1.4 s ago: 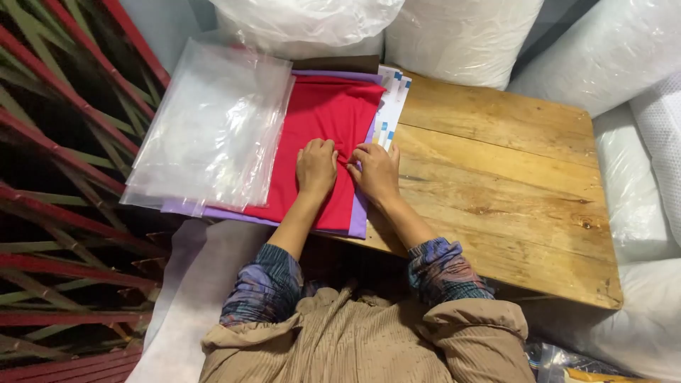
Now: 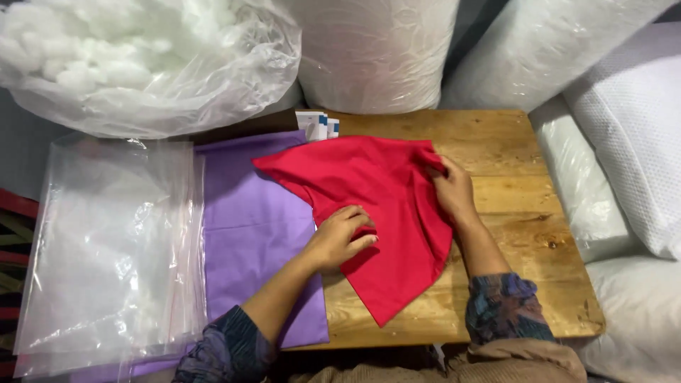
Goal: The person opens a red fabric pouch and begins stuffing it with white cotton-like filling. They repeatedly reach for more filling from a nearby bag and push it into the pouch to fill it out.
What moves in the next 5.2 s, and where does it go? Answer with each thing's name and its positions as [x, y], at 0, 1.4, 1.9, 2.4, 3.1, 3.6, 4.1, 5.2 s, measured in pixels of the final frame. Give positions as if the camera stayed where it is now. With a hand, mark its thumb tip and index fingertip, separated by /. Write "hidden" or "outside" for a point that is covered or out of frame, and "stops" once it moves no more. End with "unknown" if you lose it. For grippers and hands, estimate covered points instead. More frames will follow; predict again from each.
red fabric pouch with white zipper: [381, 207] [362, 219] [360, 224] [358, 223] [389, 229] [371, 228] [372, 228] [386, 204]
left hand: [374, 240]/[373, 229] [379, 252]/[376, 222] [383, 254]/[367, 219] [371, 236]/[366, 231] [304, 184]/[306, 188] [282, 175]/[268, 163] [292, 185]/[286, 171] [288, 149]/[295, 120]
right hand: [426, 165]/[424, 154] [402, 217]/[401, 203] [391, 233]/[377, 215] [379, 230]/[376, 223] [479, 176]/[479, 165] [458, 183]/[458, 170] [432, 192]/[434, 175] [480, 159]/[474, 153]

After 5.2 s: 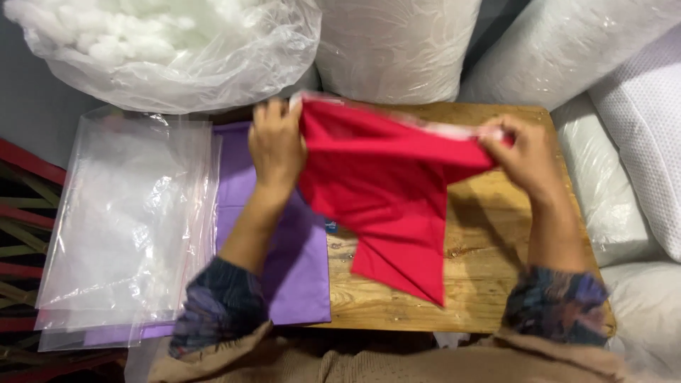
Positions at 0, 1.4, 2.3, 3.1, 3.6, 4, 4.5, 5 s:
red fabric pouch with white zipper: [388, 183] [392, 180] [387, 173] [387, 171] [391, 168] [394, 174] [396, 178] [377, 184]
left hand: [293, 126]/[300, 96] [296, 188]/[298, 183] [300, 161]/[313, 155] [305, 162]/[311, 157] [335, 201]/[327, 152] [321, 173]/[326, 165] [343, 210]/[339, 178] [342, 191]/[344, 187]
right hand: [485, 139]/[479, 133] [493, 183]/[491, 183] [481, 184]/[474, 174] [473, 197]/[454, 177] [473, 186]/[461, 173] [468, 184]/[470, 169] [479, 183]/[469, 167] [418, 202]/[427, 161]

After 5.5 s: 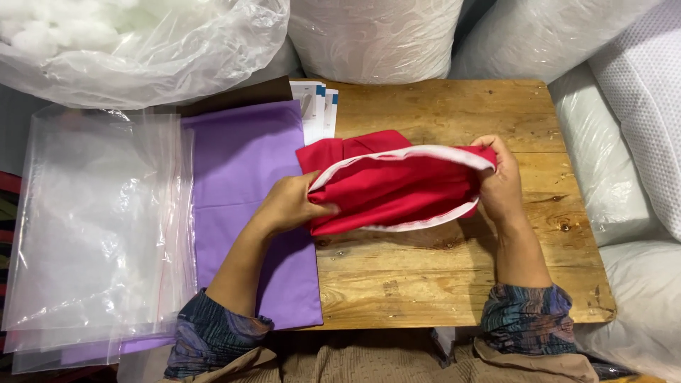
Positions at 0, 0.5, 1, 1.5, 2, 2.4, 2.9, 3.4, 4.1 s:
red fabric pouch with white zipper: [396, 186] [383, 191] [389, 190] [393, 181] [382, 188] [389, 189] [383, 188] [390, 180] [386, 185]
left hand: [335, 212]/[321, 196] [325, 180]/[335, 155] [315, 172]/[324, 161] [331, 202]/[327, 161] [289, 168]/[298, 156] [316, 193]/[326, 178] [314, 186]/[304, 160] [326, 195]/[322, 164] [306, 182]/[314, 166]
right hand: [470, 159]/[471, 148] [480, 175]/[465, 153] [460, 189]/[453, 165] [477, 176]/[461, 150] [459, 215]/[448, 146] [473, 180]/[452, 164] [453, 203]/[450, 136] [456, 173]/[446, 155] [464, 184]/[445, 179]

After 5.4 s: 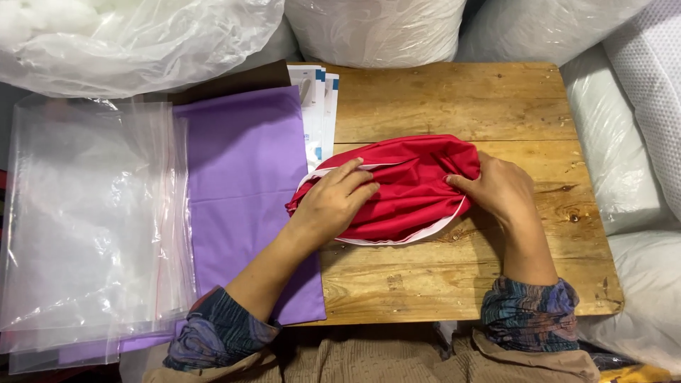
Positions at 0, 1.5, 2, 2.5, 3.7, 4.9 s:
left hand: [367, 195]/[374, 187] [331, 206]/[342, 206] [378, 207]/[384, 185] [381, 235]/[375, 209] [384, 258]/[383, 227] [380, 204]/[380, 205]
right hand: [445, 182]/[470, 174] [433, 190]/[443, 179] [432, 189]/[430, 174] [433, 204]/[446, 182] [448, 182]/[454, 168] [448, 173]/[446, 166]

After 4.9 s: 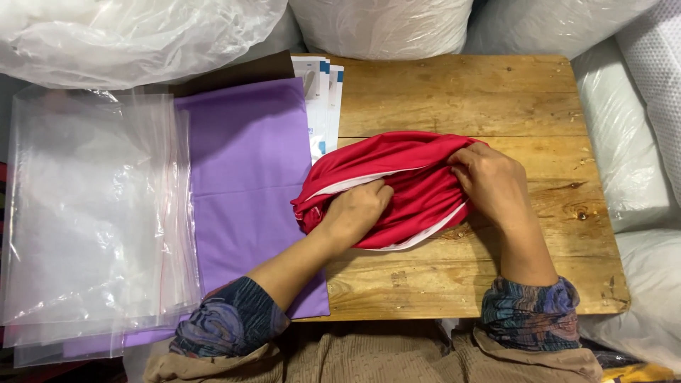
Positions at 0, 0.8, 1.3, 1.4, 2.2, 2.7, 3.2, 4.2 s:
left hand: [383, 200]/[383, 201] [367, 200]/[366, 198] [327, 207]/[330, 193] [330, 205]/[333, 190] [348, 182]/[340, 172] [347, 207]/[348, 168] [334, 173]/[335, 160] [306, 162]/[325, 153]
right hand: [453, 169]/[451, 162] [460, 158]/[456, 151] [430, 194]/[430, 169] [433, 183]/[435, 168] [446, 184]/[443, 174] [444, 149]/[451, 145] [461, 150]/[457, 130] [456, 171]/[474, 132]

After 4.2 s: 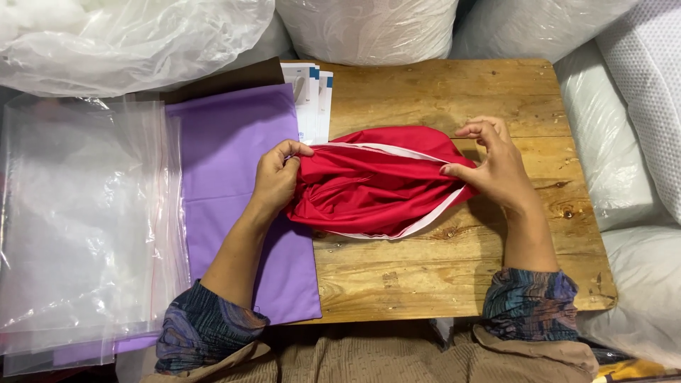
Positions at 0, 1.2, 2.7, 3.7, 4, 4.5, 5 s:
left hand: [297, 166]/[315, 156] [300, 159]/[315, 150] [322, 207]/[320, 202] [314, 211]/[317, 206] [312, 210]/[311, 205] [313, 206]/[311, 199] [335, 201]/[336, 188]
right hand: [443, 171]/[460, 133] [459, 146]/[466, 144] [429, 181]/[425, 160] [438, 175]/[438, 165] [456, 172]/[461, 164] [435, 159]/[440, 156] [427, 192]/[421, 187]

